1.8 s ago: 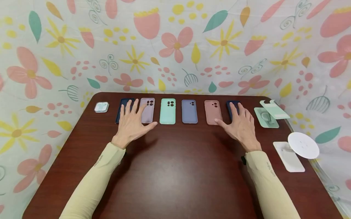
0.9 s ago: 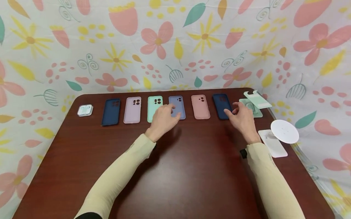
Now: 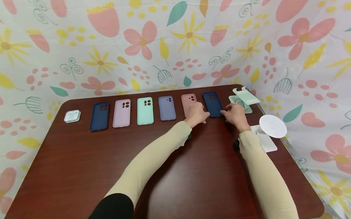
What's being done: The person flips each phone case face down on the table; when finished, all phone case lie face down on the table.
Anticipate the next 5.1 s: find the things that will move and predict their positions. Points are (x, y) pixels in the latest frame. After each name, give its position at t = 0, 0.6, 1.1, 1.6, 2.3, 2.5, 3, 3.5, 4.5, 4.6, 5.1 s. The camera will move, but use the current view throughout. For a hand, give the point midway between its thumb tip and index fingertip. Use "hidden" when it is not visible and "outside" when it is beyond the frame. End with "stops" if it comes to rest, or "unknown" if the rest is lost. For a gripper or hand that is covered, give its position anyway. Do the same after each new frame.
left hand: (212, 115) (219, 115) (221, 116) (220, 114) (220, 105) (220, 104) (223, 108) (224, 107) (218, 99) (217, 99) (217, 107)

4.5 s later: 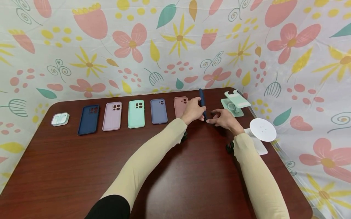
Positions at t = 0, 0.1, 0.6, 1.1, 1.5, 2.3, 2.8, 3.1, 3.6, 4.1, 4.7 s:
left hand: (209, 102) (208, 102) (209, 110) (210, 114) (209, 114) (198, 114) (184, 115) (185, 117) (184, 116) (186, 117) (192, 117)
right hand: (215, 117) (215, 117) (217, 116) (219, 116) (219, 116) (212, 113) (197, 115) (194, 116) stops

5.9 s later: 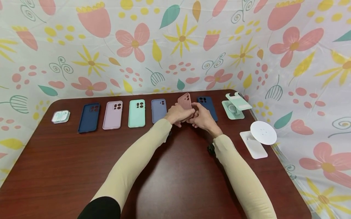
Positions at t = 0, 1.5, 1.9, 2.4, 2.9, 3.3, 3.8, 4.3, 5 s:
left hand: (194, 116) (184, 102) (184, 105) (185, 112) (187, 116) (185, 114) (185, 114) (185, 115) (171, 115)
right hand: (195, 112) (192, 117) (192, 117) (193, 117) (195, 116) (195, 116) (196, 116) (196, 116) (183, 116)

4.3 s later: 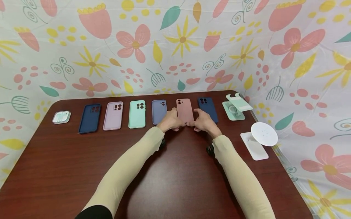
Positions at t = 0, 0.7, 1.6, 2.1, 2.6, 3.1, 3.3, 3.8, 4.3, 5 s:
left hand: (186, 116) (171, 116) (160, 118) (161, 120) (161, 118) (161, 119) (163, 121) (168, 118) stops
right hand: (196, 116) (184, 116) (170, 119) (170, 118) (170, 118) (170, 117) stops

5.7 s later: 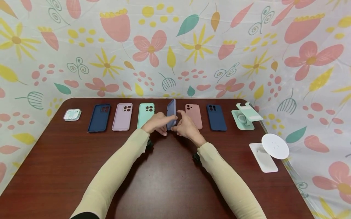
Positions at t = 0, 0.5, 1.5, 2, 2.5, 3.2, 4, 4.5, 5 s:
left hand: (179, 122) (172, 110) (168, 113) (170, 117) (171, 119) stops

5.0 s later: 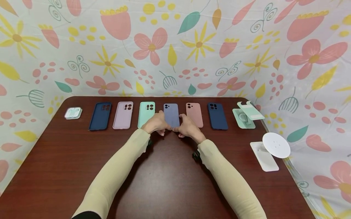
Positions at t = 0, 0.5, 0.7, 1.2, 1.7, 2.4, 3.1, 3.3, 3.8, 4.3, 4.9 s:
left hand: (171, 119) (169, 120) (163, 120) (147, 119) (145, 119) (147, 120) (147, 123) (147, 123) (149, 123) (151, 120) (153, 119)
right hand: (182, 122) (180, 122) (175, 121) (164, 121) (157, 122) (156, 124) (156, 122) stops

